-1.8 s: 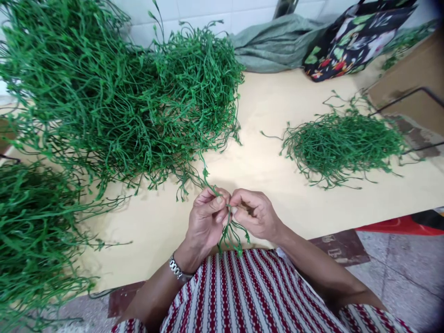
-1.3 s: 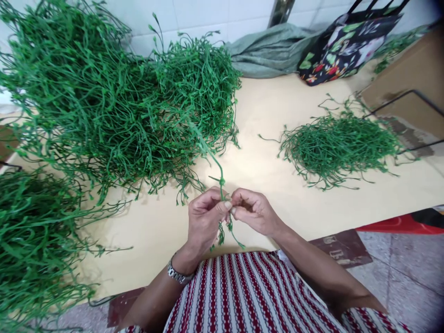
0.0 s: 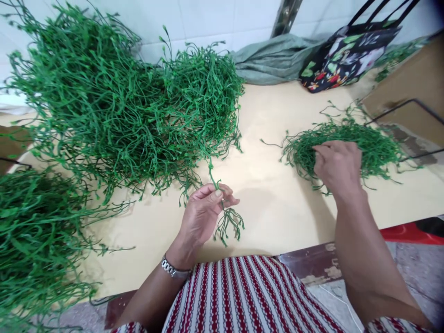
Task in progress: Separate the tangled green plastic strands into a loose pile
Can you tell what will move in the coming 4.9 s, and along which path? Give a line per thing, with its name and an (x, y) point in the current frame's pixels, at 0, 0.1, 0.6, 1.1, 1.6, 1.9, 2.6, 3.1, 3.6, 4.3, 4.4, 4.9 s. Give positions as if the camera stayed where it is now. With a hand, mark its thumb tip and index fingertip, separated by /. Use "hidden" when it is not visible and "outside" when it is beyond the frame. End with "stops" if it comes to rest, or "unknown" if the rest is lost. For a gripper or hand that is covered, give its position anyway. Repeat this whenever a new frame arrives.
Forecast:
green plastic sprig with long stem: (221, 198) (222, 197) (233, 195) (229, 200) (229, 200) (231, 199) (239, 202) (236, 203) (236, 210) (228, 184) (226, 180) (244, 175)
left hand: (225, 194)/(223, 194) (225, 193)/(225, 193) (236, 195)/(236, 187) (237, 208)/(230, 199) (229, 206)/(231, 210) (230, 206)/(229, 208) (229, 207)/(233, 212) (226, 211)/(235, 211) (228, 214)/(228, 224) unknown
right hand: (323, 151)/(315, 148) (326, 152)/(318, 145) (239, 204)/(235, 209) (238, 202)/(236, 196) (237, 205)/(227, 200) (236, 208)/(227, 199) (233, 212)/(225, 212) (234, 213)/(235, 217) (236, 219)/(238, 225) (349, 147)/(330, 142) (344, 141)/(336, 134) (261, 184)/(261, 184)

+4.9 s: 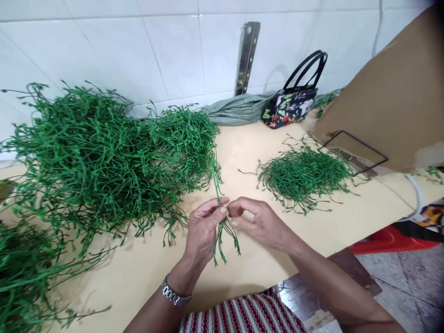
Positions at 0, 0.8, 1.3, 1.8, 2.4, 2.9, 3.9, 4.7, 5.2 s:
green plastic sprig with long stem: (221, 209) (229, 220) (225, 218) (230, 241) (216, 220) (220, 217) (216, 227) (220, 226) (227, 213)
left hand: (230, 210)/(226, 201) (225, 222)/(230, 222) (226, 225)/(226, 228) (229, 249)/(223, 258) (218, 225)/(222, 225) (226, 222)/(227, 221) (222, 241)/(221, 230) unknown
right hand: (236, 215)/(237, 215) (229, 225)/(233, 228) (232, 224)/(228, 226) (234, 254)/(243, 265) (295, 168)/(295, 167) (221, 227)/(227, 230) (222, 236)/(222, 245) (222, 242)/(230, 249) (220, 237)/(223, 239)

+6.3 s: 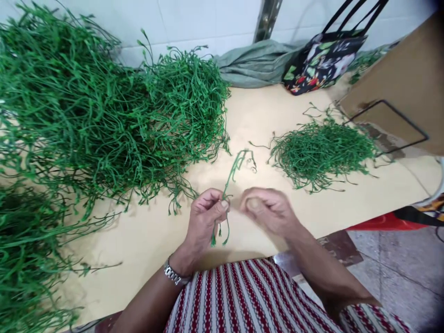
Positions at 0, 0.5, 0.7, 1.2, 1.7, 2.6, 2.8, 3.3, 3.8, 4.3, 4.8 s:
green plastic sprig with long stem: (225, 196) (221, 192) (224, 189) (222, 196) (217, 197) (213, 197) (213, 193) (220, 195) (233, 201) (231, 206) (233, 228)
left hand: (232, 203)/(225, 205) (223, 198)/(222, 196) (230, 198)/(226, 193) (227, 203)/(222, 194) (220, 197)/(220, 205) (222, 199)/(217, 207) (220, 196)/(216, 204) (227, 198)/(226, 197) (230, 208)/(241, 201) (226, 207)/(235, 212) (228, 223)/(228, 235)
right hand: (251, 201)/(245, 214) (317, 146)/(315, 140) (255, 187)/(244, 181) (225, 202)/(224, 203) (226, 207)/(226, 212) (289, 165)/(283, 166) (316, 141)/(314, 139) (229, 210)/(226, 209) (239, 201)/(237, 201) (238, 211)/(230, 204) (239, 222)/(244, 232)

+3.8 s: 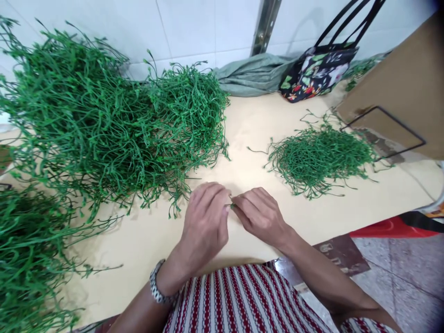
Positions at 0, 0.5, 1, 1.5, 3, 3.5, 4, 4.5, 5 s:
green plastic sprig with long stem: (229, 204) (228, 210) (230, 231) (226, 228) (213, 204) (62, 291) hidden hidden hidden
left hand: (226, 211)/(236, 204) (223, 211)/(231, 216) (225, 227)/(225, 238) (230, 230)/(233, 234) (209, 218)/(213, 218) unknown
right hand: (236, 205)/(234, 205) (234, 215)/(227, 208) (235, 226)/(241, 235) (235, 226)/(237, 234) (301, 175)/(291, 168) unknown

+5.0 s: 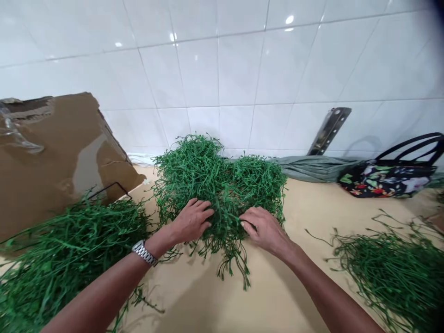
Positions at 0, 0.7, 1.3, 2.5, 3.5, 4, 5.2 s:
tangled green plastic sprig bunch: hidden hidden (241, 205) (248, 267) (237, 305) (248, 295) (245, 286)
left hand: (208, 222)/(214, 215) (230, 215)/(239, 205) (229, 200)/(227, 202) (237, 265)/(246, 264) (223, 297)/(232, 293) (236, 299)/(238, 275) (221, 282)/(230, 268)
right hand: (244, 221)/(239, 221) (271, 174)/(267, 165) (267, 213)/(253, 199) (262, 218)/(250, 211) (258, 270)/(251, 257) (259, 282)/(257, 285) (273, 267)/(263, 253)

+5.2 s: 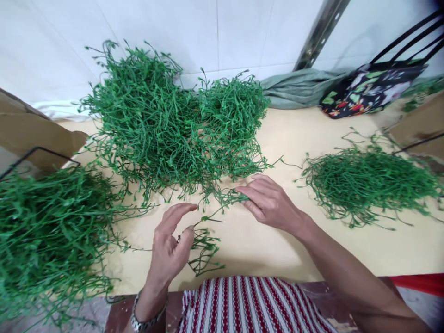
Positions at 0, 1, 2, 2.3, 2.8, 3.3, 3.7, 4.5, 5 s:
tangled green plastic sprig bunch: (216, 222) (222, 235) (226, 239) (224, 239) (227, 244) (207, 249) (224, 235) (245, 231) (241, 231)
left hand: (192, 224)/(201, 211) (222, 220)/(227, 218) (228, 225)/(226, 233) (224, 225)/(229, 224) (233, 226)/(235, 238) (227, 228)/(225, 237) (237, 206)/(236, 213) (254, 224)/(251, 227) (245, 219)/(248, 226)
right hand: (244, 200)/(234, 190) (228, 234)/(230, 223) (242, 222)/(235, 222) (244, 217)/(239, 218) (239, 226)/(225, 217) (315, 198)/(302, 200) (332, 174)/(337, 158) (255, 214)/(253, 197) (255, 218)/(246, 203)

